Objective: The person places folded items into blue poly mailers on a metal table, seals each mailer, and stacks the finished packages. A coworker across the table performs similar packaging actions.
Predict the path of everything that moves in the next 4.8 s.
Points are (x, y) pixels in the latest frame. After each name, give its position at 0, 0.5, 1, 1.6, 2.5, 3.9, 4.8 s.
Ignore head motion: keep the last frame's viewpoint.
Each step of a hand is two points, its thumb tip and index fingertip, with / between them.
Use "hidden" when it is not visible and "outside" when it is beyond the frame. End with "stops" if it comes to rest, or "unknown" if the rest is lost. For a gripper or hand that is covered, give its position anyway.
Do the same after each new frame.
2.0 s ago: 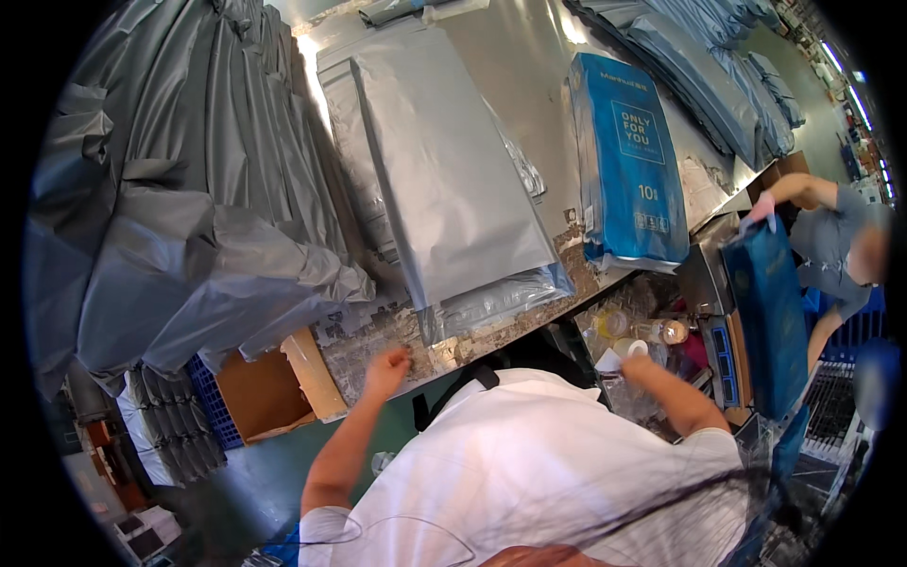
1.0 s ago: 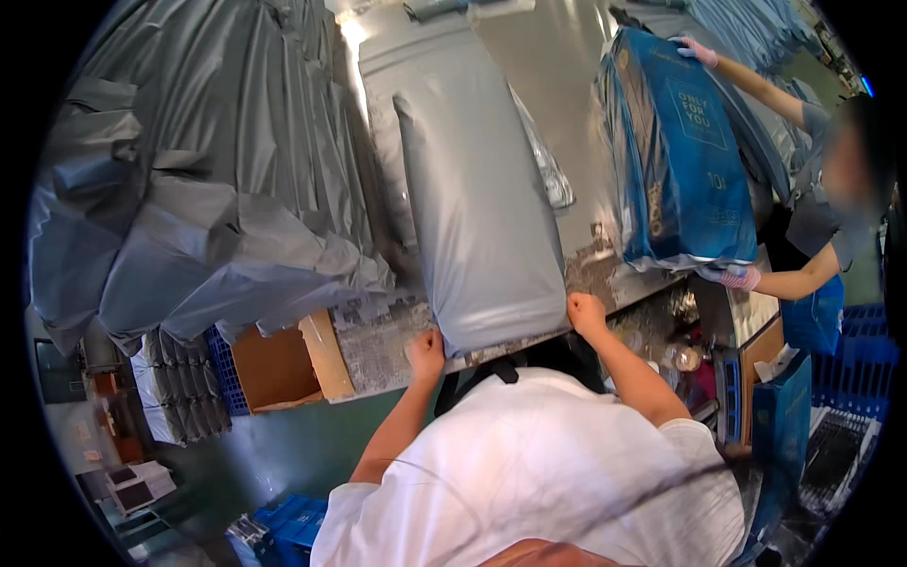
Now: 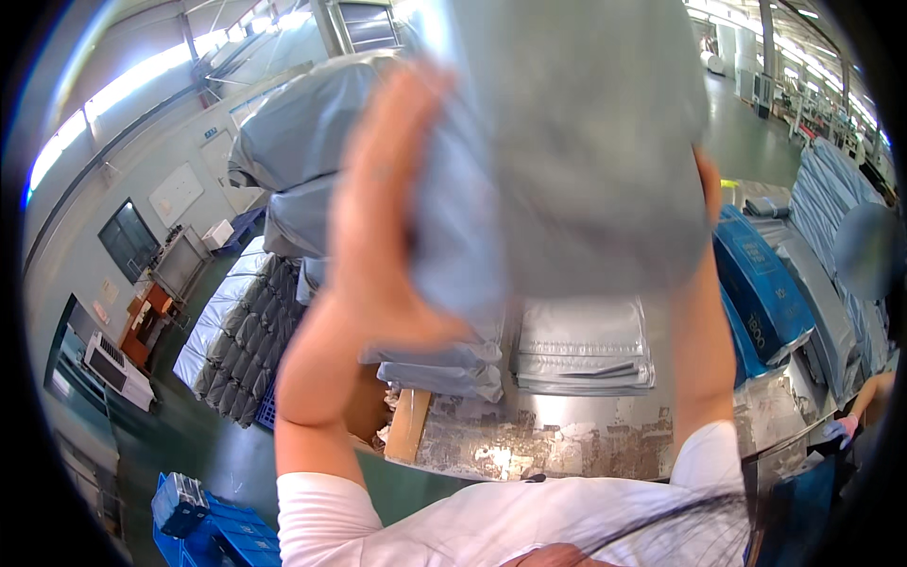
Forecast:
gray poly mailer: (567, 142) (309, 48) (359, 167) stops
blue Manhua tissue pack: (762, 281) (762, 281) (762, 281) (762, 281) (716, 280) (576, 414) (578, 413)
gray poly mailer: (582, 326) (582, 326) (582, 326) (582, 326) (582, 326) (578, 283) (591, 293)
left hand: (493, 275)/(419, 99) (211, 86)/(229, 90) (326, 238)/(319, 208) (632, 393)/(634, 393) (675, 291)/(675, 287) (539, 330)/(538, 333) (521, 381)/(522, 382)
right hand: (698, 156)/(646, 127) (360, 30)/(374, 20) (470, 325)/(462, 278) (817, 320)/(822, 327) (751, 327)/(746, 312) (645, 364)/(644, 356) (629, 386)/(630, 388)

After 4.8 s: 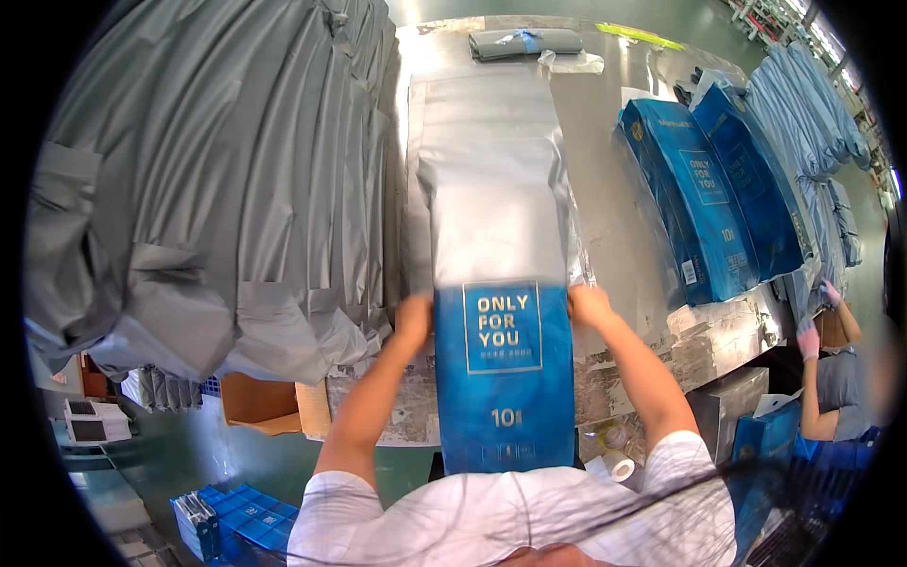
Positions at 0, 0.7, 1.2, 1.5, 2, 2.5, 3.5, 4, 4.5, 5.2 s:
gray poly mailer: (496, 206) (511, 236) (501, 245) (504, 249) (508, 247) (510, 233) (555, 147) hidden hidden hidden
left hand: (431, 305)/(433, 304) (444, 375)/(437, 378) (448, 397)/(448, 399) (442, 396)/(448, 400) (422, 381)/(443, 375) (414, 334)/(413, 349) (539, 344)/(487, 231) unknown
right hand: (565, 298)/(567, 300) (599, 377)/(604, 379) (504, 409)/(511, 404) (497, 386)/(498, 386) (600, 385)/(587, 371) (600, 325)/(603, 344) (628, 269)/(590, 256) unknown

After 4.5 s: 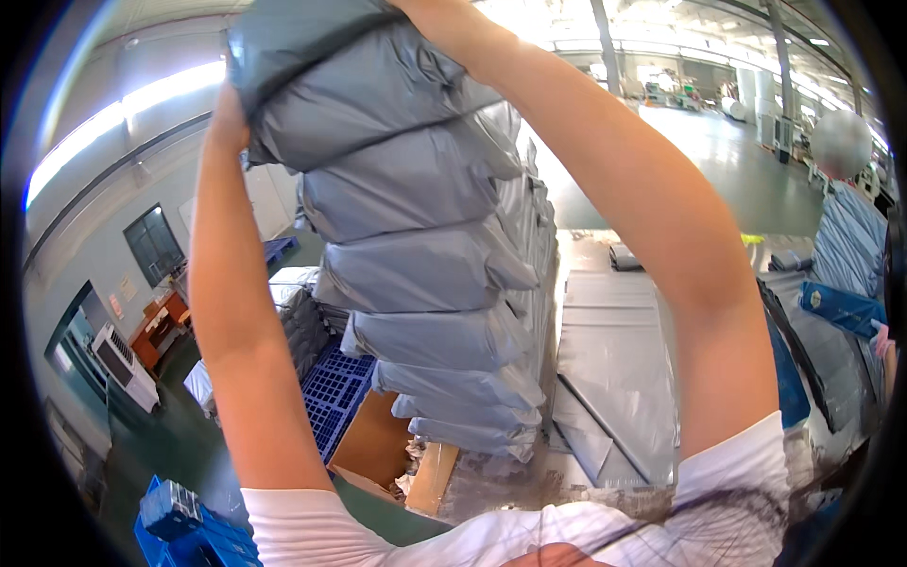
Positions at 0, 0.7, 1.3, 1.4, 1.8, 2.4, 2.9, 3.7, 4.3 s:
blue Manhua tissue pack: (787, 376) (787, 376) (787, 376) (787, 376) (762, 364) (745, 401) (739, 376) (620, 505) (598, 516)
gray poly mailer: (614, 390) (614, 390) (614, 394) (611, 409) (605, 412) (599, 412) (599, 412) (613, 370) (620, 393)
left hand: (228, 48)/(263, 58) (594, 457)/(614, 441) (597, 419)/(600, 418) (569, 440)/(569, 442) (614, 427)/(614, 405) (719, 393)/(716, 397) (709, 329)/(715, 341) (576, 454)/(581, 447) (573, 432)/(573, 430)
right hand: outside (727, 435)/(733, 426) (651, 409)/(656, 391) (648, 403)/(655, 382) (763, 355)/(777, 334) (777, 425)/(765, 424) (789, 348)/(777, 352) outside/(644, 547) (662, 454)/(659, 441)

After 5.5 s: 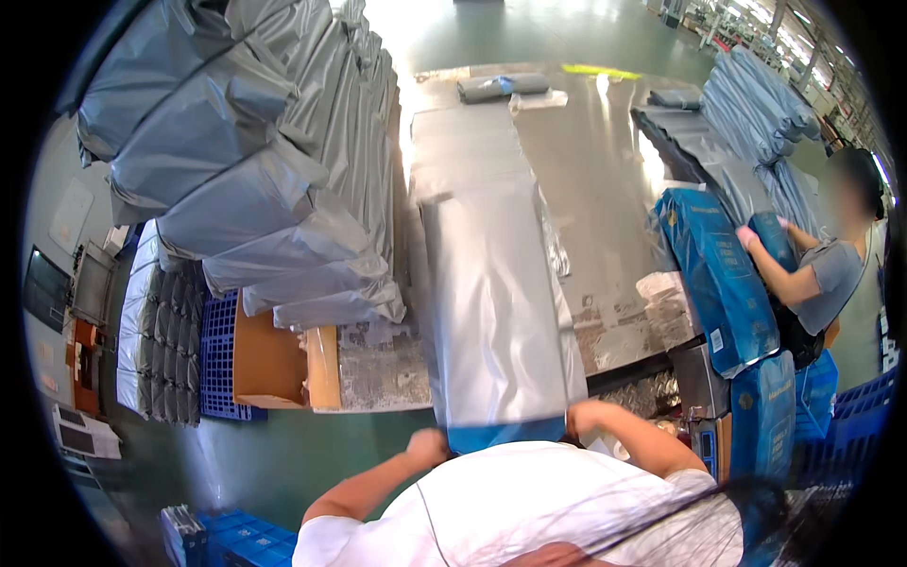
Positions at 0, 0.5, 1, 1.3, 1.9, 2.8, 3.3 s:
gray poly mailer: (496, 305) (494, 245) (493, 246) (491, 244) (497, 252) (495, 237) (477, 235)
left hand: (448, 448)/(440, 447) (447, 367)/(440, 373) (448, 369)/(442, 379) (445, 377)/(446, 384) (416, 363)/(422, 353) (439, 321)/(437, 327) (430, 358)/(428, 349)
right hand: (566, 432)/(566, 428) (564, 349)/(569, 355) (504, 323)/(508, 315) (472, 361)/(472, 353) (601, 404)/(590, 386) (553, 309)/(558, 315) (551, 289)/(562, 273)

